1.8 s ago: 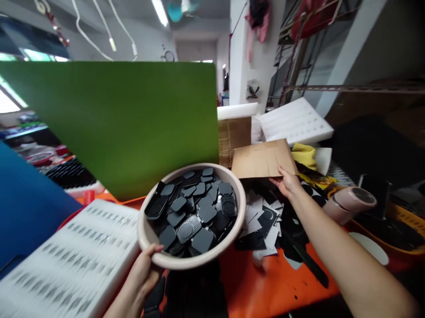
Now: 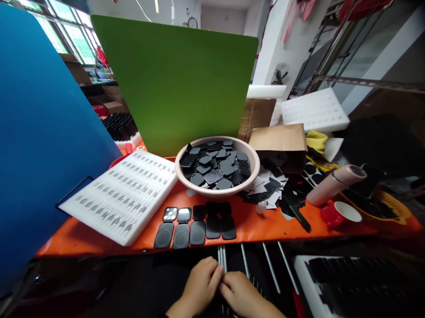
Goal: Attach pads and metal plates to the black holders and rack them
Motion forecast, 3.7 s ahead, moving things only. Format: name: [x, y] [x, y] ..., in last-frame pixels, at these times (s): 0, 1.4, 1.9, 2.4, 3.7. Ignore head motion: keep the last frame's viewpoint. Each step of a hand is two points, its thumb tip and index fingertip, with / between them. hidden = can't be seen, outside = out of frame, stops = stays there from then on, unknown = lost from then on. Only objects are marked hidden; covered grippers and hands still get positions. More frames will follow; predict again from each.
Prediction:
beige basin of black parts: [217, 165] [217, 165] [217, 165] [217, 165] [215, 175]
white foam tray of metal plates: [122, 193] [130, 195] [122, 210] [112, 205] [104, 178]
left hand: [219, 267]/[218, 280] [108, 215]/[111, 215] [97, 235]/[97, 230] [125, 220]/[123, 214] [172, 154]/[173, 158]

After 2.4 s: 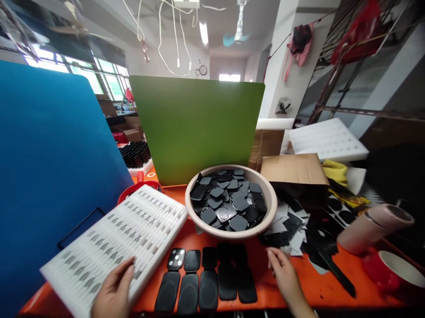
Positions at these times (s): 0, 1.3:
beige basin of black parts: [230, 201] [233, 219]
white foam tray of metal plates: [120, 247] [119, 226]
left hand: [131, 271]/[130, 262] [187, 193]/[188, 197]
right hand: [269, 254]/[266, 251] [291, 197]/[293, 195]

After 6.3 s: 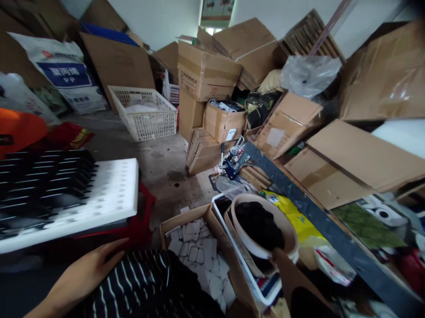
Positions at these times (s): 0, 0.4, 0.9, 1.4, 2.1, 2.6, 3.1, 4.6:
left hand: [123, 251]/[128, 238] [95, 272]/[104, 255] unknown

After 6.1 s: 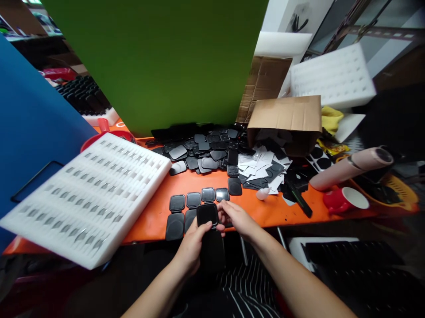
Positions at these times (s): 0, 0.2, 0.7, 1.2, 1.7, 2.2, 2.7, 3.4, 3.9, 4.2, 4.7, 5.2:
black hinged holder: [210, 230] [211, 231] [188, 234] [153, 219] [153, 208] [153, 217] stops
black hinged holder: [193, 209] [193, 209] [193, 209] [193, 209] [193, 209] [188, 227] [190, 218] [190, 211] stops
black hinged holder: [209, 196] [209, 196] [209, 196] [209, 196] [209, 196] [209, 196] [209, 196] [213, 217] [210, 213] [208, 206] stops
black hinged holder: [222, 196] [222, 196] [222, 196] [222, 196] [222, 196] [222, 196] [222, 196] [222, 196] [224, 206] [239, 215] [228, 210] [225, 212]
left hand: [212, 221]/[214, 213] [212, 220]/[215, 214] [169, 232]/[176, 227] [153, 218]/[146, 206] [166, 228]/[167, 211] [175, 230]/[176, 211] [177, 229]/[176, 210] unknown
right hand: [222, 201]/[216, 214] [214, 206]/[213, 215] [198, 256]/[187, 247] [177, 238]/[169, 227] [173, 204]/[176, 198] [197, 242]/[185, 226] [187, 203]/[194, 194] [214, 209]/[212, 203] [223, 232]/[219, 204] [240, 217]/[233, 207] [228, 196]/[229, 187] [272, 188]/[263, 189]

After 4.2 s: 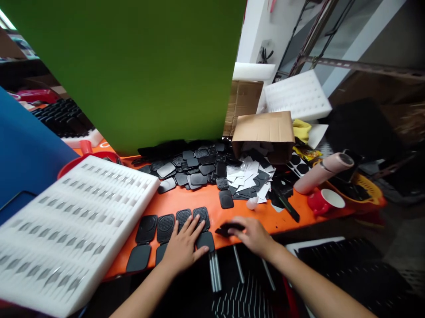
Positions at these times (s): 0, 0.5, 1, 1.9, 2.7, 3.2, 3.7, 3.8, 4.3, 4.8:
black hinged holder: [229, 229] [220, 225] [217, 229] stops
small white glue bottle: [252, 203] [252, 203] [252, 202] [219, 196] [218, 196] [222, 195] [228, 200] [226, 200] [218, 204] [210, 207]
right hand: [232, 231]/[224, 221] [218, 210]/[219, 201] [260, 197]/[251, 199] [214, 193]/[213, 197] [212, 195]/[213, 198] [216, 192]/[216, 196] [222, 198]/[224, 200] [220, 199]/[223, 199] [213, 202]/[212, 204] [204, 208]/[207, 210]

